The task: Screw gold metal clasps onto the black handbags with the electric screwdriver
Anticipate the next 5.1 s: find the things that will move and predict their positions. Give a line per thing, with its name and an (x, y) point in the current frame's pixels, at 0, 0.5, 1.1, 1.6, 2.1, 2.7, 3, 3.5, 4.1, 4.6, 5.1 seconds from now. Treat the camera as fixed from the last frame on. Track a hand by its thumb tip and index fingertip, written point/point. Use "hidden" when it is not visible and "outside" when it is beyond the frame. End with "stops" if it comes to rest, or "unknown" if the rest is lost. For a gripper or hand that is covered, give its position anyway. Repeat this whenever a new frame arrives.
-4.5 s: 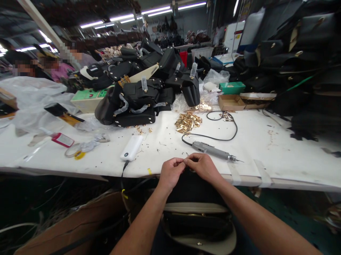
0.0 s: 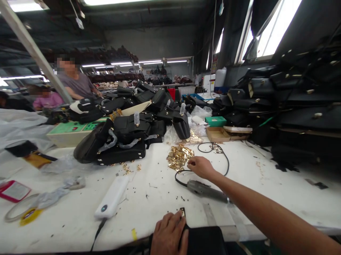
black handbag with beige lining: (200, 242) (201, 240) (203, 238) outside outside outside outside outside outside outside outside
gold metal clasp plate: hidden (220, 149) (215, 152) (193, 192) (187, 206) (185, 213) stops
right hand: (191, 165)/(190, 167) (221, 152)/(219, 153) (215, 155)/(212, 152) (194, 192)/(193, 187) (190, 210)/(188, 210) (186, 208)/(183, 203) (185, 206)/(183, 204) (185, 210)/(183, 210) (186, 210)/(183, 210) (187, 207)/(185, 209) (188, 207)/(185, 211)

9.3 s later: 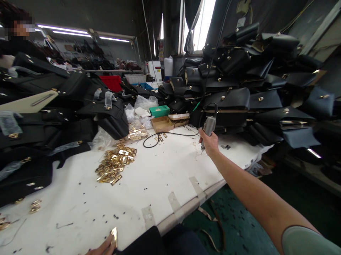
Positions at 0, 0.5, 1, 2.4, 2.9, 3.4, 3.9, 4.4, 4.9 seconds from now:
grey electric screwdriver: (208, 130) (207, 131) (208, 133) (119, 207) (118, 215) (123, 204) (125, 205) (123, 205) (119, 204)
gold metal clasp plate: hidden hidden (112, 245) outside outside (107, 254) stops
right hand: (200, 129)/(203, 134) (199, 130)/(202, 135) (197, 131)/(201, 136) (102, 207)/(116, 207) (103, 205)/(114, 212) (105, 206)/(116, 211) (108, 206)/(119, 206) (106, 206)/(117, 210) (97, 215)/(110, 216)

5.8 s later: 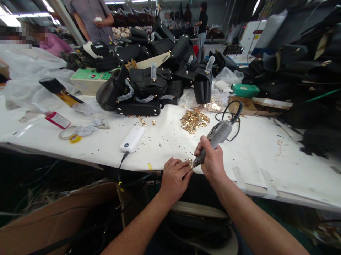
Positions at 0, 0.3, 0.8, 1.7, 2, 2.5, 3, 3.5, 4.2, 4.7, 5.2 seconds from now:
grey electric screwdriver: (214, 141) (213, 142) (216, 142) (217, 143) (218, 143) (218, 142) (218, 142) (217, 142) (216, 142) (218, 134) (207, 135)
right hand: (202, 137)/(202, 145) (202, 138)/(201, 145) (205, 138)/(205, 145) (205, 139)/(204, 147) (206, 139)/(204, 147) (207, 138)/(205, 145) (206, 138)/(205, 146) (205, 138)/(205, 146) (202, 140)/(202, 147) (205, 132)/(204, 140) (194, 134)/(194, 141)

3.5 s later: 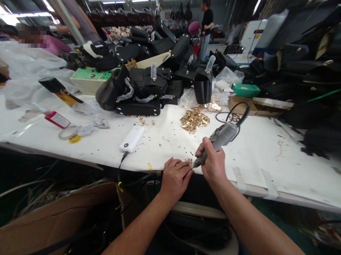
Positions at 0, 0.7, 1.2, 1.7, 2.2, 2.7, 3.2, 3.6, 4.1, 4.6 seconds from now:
grey electric screwdriver: (217, 142) (216, 142) (219, 134) (207, 135) (194, 134) (207, 133) (216, 130) (215, 131) (215, 131) (213, 133)
black handbag with beige lining: (198, 210) (198, 210) (198, 208) (197, 208) (197, 207) (196, 204) (199, 202) stops
left hand: (192, 171)/(194, 167) (192, 171)/(195, 167) (193, 171)/(194, 167) (192, 170)/(194, 169) (192, 171)/(194, 167) (191, 170)/(193, 166) (193, 167)/(193, 166) (192, 166)/(193, 163) (191, 164)/(194, 161) (191, 164)/(192, 162)
right hand: (205, 138)/(205, 146) (203, 140)/(202, 147) (205, 132)/(204, 140) (194, 134)/(194, 141) (181, 140)/(185, 147) (192, 136)/(194, 146) (202, 130)/(203, 140) (202, 130)/(202, 141) (201, 131)/(202, 140) (201, 131)/(202, 132)

